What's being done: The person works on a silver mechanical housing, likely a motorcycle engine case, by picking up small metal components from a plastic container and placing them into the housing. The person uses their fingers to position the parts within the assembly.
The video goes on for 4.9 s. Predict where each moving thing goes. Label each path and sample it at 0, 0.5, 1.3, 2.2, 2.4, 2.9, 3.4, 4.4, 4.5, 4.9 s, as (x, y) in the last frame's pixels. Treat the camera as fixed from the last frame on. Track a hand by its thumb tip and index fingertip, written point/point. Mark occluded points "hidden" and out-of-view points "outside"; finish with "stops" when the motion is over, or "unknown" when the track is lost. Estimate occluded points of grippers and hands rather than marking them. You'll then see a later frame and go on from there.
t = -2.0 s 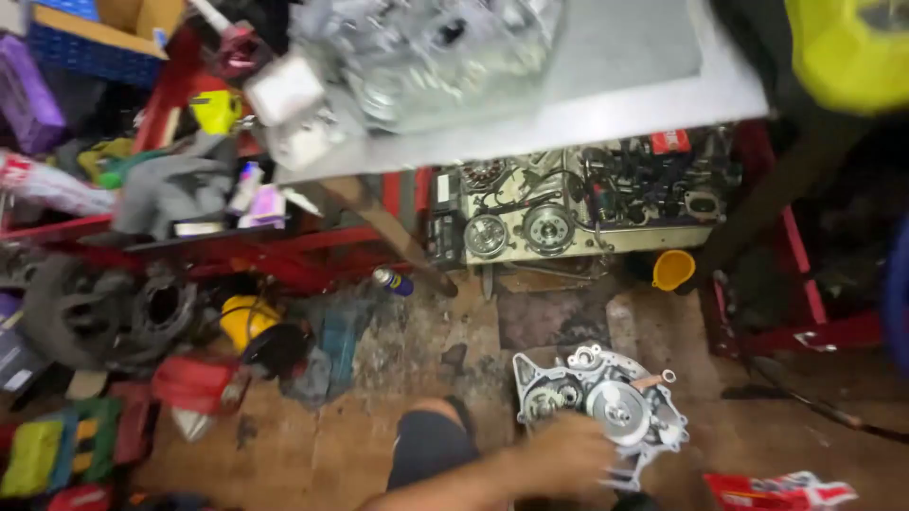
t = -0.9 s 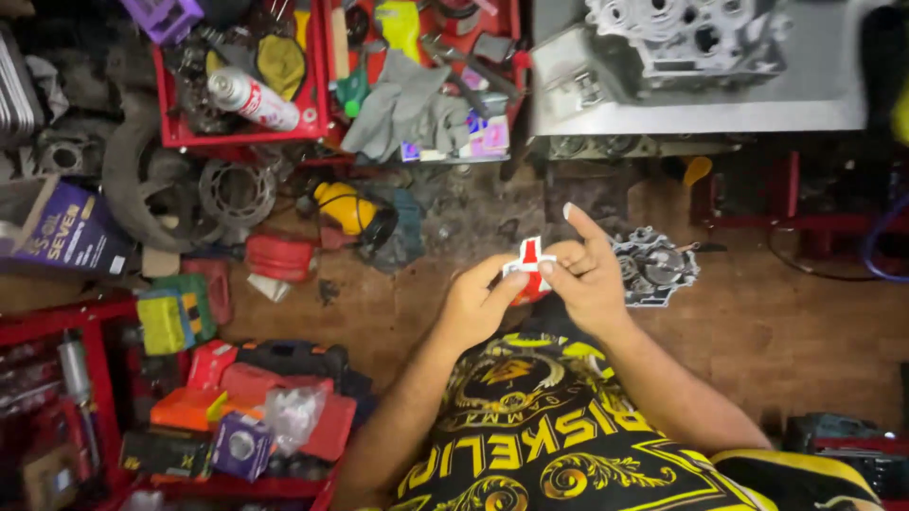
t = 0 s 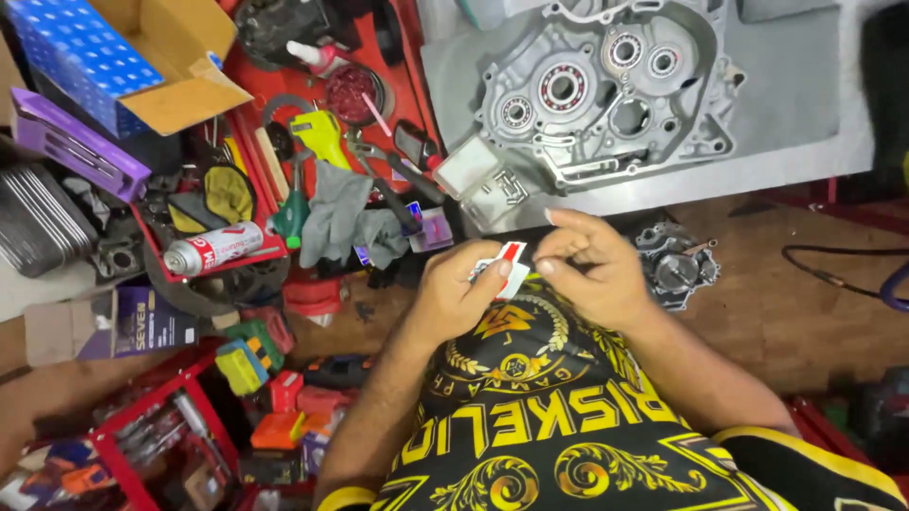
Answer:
red and white sealant tube: (506, 267) (517, 197) (441, 152) (438, 130) (438, 126) (436, 122) (432, 115) stops
left hand: (505, 259)/(507, 254) (514, 197)/(524, 198) (435, 155)/(441, 159) (432, 131)/(434, 136) (432, 127)/(436, 132) (430, 124)/(434, 130) (425, 115)/(428, 124) stops
right hand: (540, 266)/(551, 204) (538, 245)/(535, 197) (502, 98)/(498, 69) (515, 87)/(495, 63) (507, 90)/(491, 60) (502, 93)/(484, 68) (510, 92)/(493, 73) (506, 101)/(487, 77) (508, 102)/(488, 81) (502, 118)/(486, 104)

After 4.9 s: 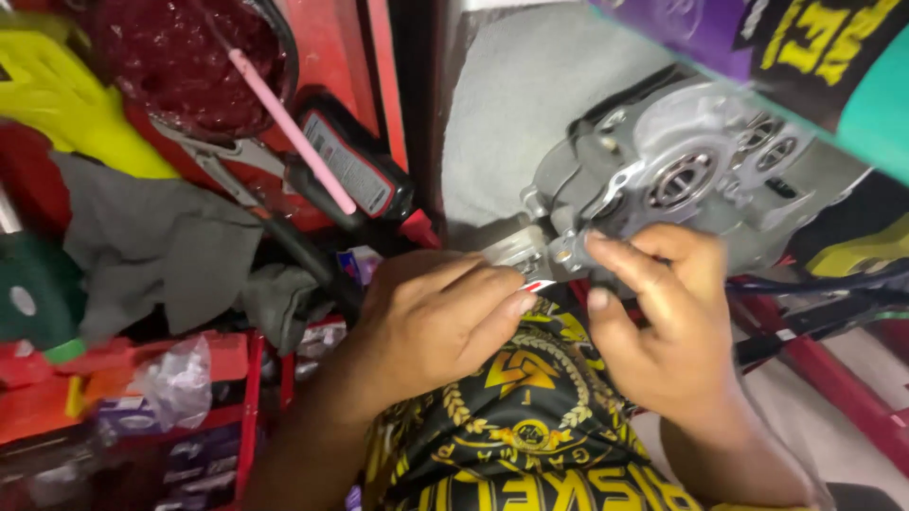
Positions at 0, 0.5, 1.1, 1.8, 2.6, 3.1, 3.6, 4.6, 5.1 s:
red and white sealant tube: (534, 287) (547, 299) (551, 299) (530, 291) (498, 281) (500, 277) (500, 279) (503, 282) (501, 290)
left hand: (522, 293)/(513, 298) (537, 307)/(520, 309) (542, 307)/(511, 312) (524, 304)/(509, 306) (486, 288)/(482, 291) (488, 282)/(477, 288) (491, 283)/(477, 289) (495, 285)/(481, 293) (492, 294)/(478, 298)
right hand: (615, 276)/(596, 245) (582, 329)/(565, 283) (586, 331)/(568, 282) (587, 321)/(595, 264) (546, 298)/(607, 213) (543, 294)/(613, 213) (539, 291)/(616, 207) (515, 308)/(583, 230) (511, 310)/(574, 232)

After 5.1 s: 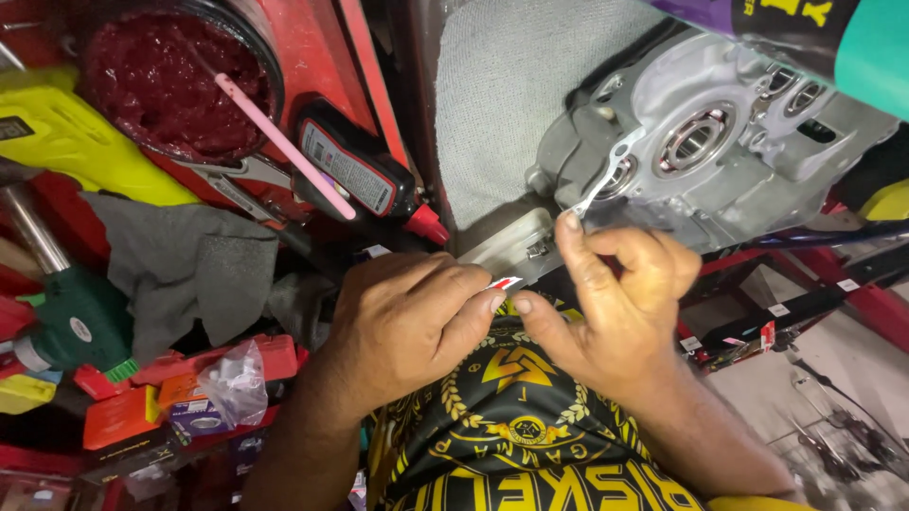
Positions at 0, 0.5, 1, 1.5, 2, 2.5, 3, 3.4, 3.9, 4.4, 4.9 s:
red and white sealant tube: (503, 284) (499, 287) (508, 289) (515, 298) (521, 297) (524, 301) (528, 309) (529, 312) (531, 311) (538, 312) (554, 323)
left hand: (494, 289)/(482, 294) (493, 291)/(479, 302) (499, 297)/(481, 308) (508, 304)/(491, 312) (512, 305)/(497, 315) (518, 308)/(499, 319) (518, 316)/(501, 327) (520, 319)/(505, 329) (522, 320)/(511, 325) (528, 322)/(520, 322) (552, 330)/(537, 332)
right hand: (520, 301)/(575, 213) (535, 293)/(572, 222) (535, 302)/(583, 222) (538, 290)/(574, 223) (543, 289)/(591, 206) (538, 300)/(580, 215) (544, 299)/(573, 225) (553, 288)/(589, 213) (558, 296)/(591, 228) (567, 316)/(584, 264) (587, 348)/(571, 300)

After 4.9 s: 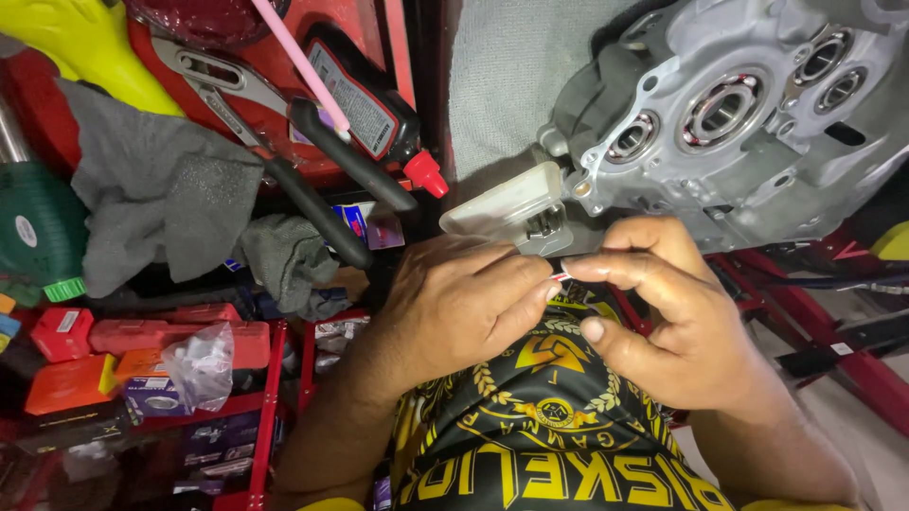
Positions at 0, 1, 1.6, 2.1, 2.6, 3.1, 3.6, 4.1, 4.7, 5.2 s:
red and white sealant tube: (557, 277) (515, 265) (506, 269) (504, 273) (503, 278) (504, 284) stops
left hand: (554, 283)/(537, 287) (504, 275)/(501, 273) (494, 272)/(489, 280) (493, 274)/(486, 284) (496, 280)/(485, 291) (498, 285)/(491, 294) (501, 291)/(494, 296) stops
right hand: (588, 319)/(577, 262) (526, 307)/(599, 185) (523, 309)/(582, 198) (526, 304)/(587, 193) (541, 289)/(587, 207) (553, 279)/(593, 205) (560, 273)/(596, 202) (551, 287)/(602, 195) (549, 299)/(596, 199) (553, 300)/(595, 205)

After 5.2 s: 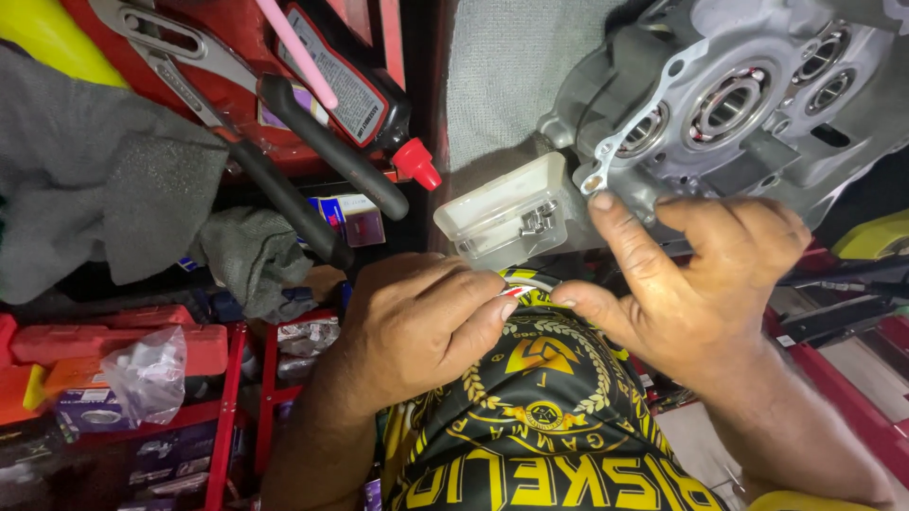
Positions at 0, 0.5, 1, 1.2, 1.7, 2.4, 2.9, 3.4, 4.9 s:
right hand: (557, 303)/(602, 200) (555, 293)/(609, 198) (555, 315)/(598, 211) (561, 315)/(596, 214) (566, 296)/(607, 204) (576, 283)/(618, 204) (563, 296)/(611, 213) (580, 287)/(614, 217) (586, 288)/(622, 213)

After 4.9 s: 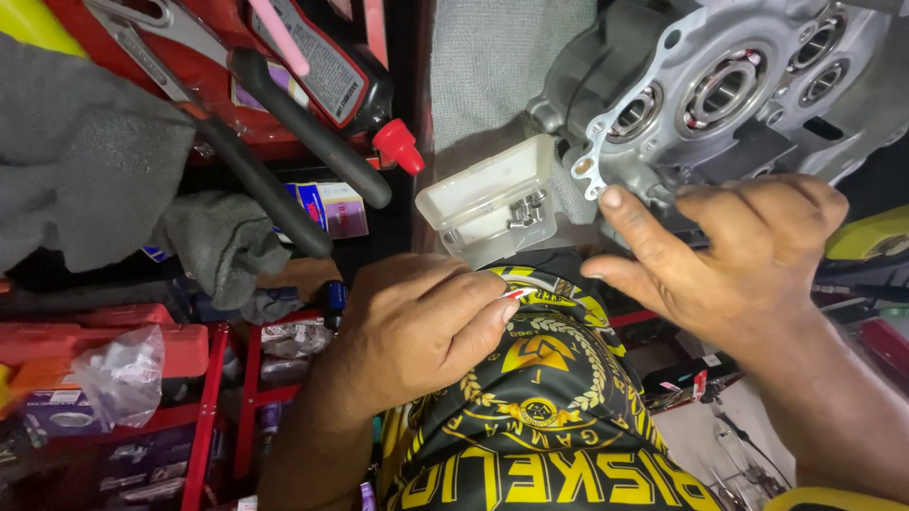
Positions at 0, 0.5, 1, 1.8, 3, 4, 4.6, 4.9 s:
red and white sealant tube: (516, 294) (523, 298) (529, 302) (559, 302) (566, 296) (569, 296) (577, 296) (580, 302)
left hand: (510, 297)/(494, 307) (516, 301)/(495, 316) (522, 306)/(504, 316) (554, 307)/(545, 305) (557, 303)/(541, 306) (557, 303)/(545, 298) (573, 301)/(548, 304) (577, 309)/(557, 303)
right hand: (578, 281)/(616, 203) (586, 280)/(619, 201) (600, 278)/(637, 201) (608, 296)/(646, 226) (605, 300)/(643, 206) (596, 298)/(640, 212) (609, 309)/(643, 219) (613, 302)/(650, 213)

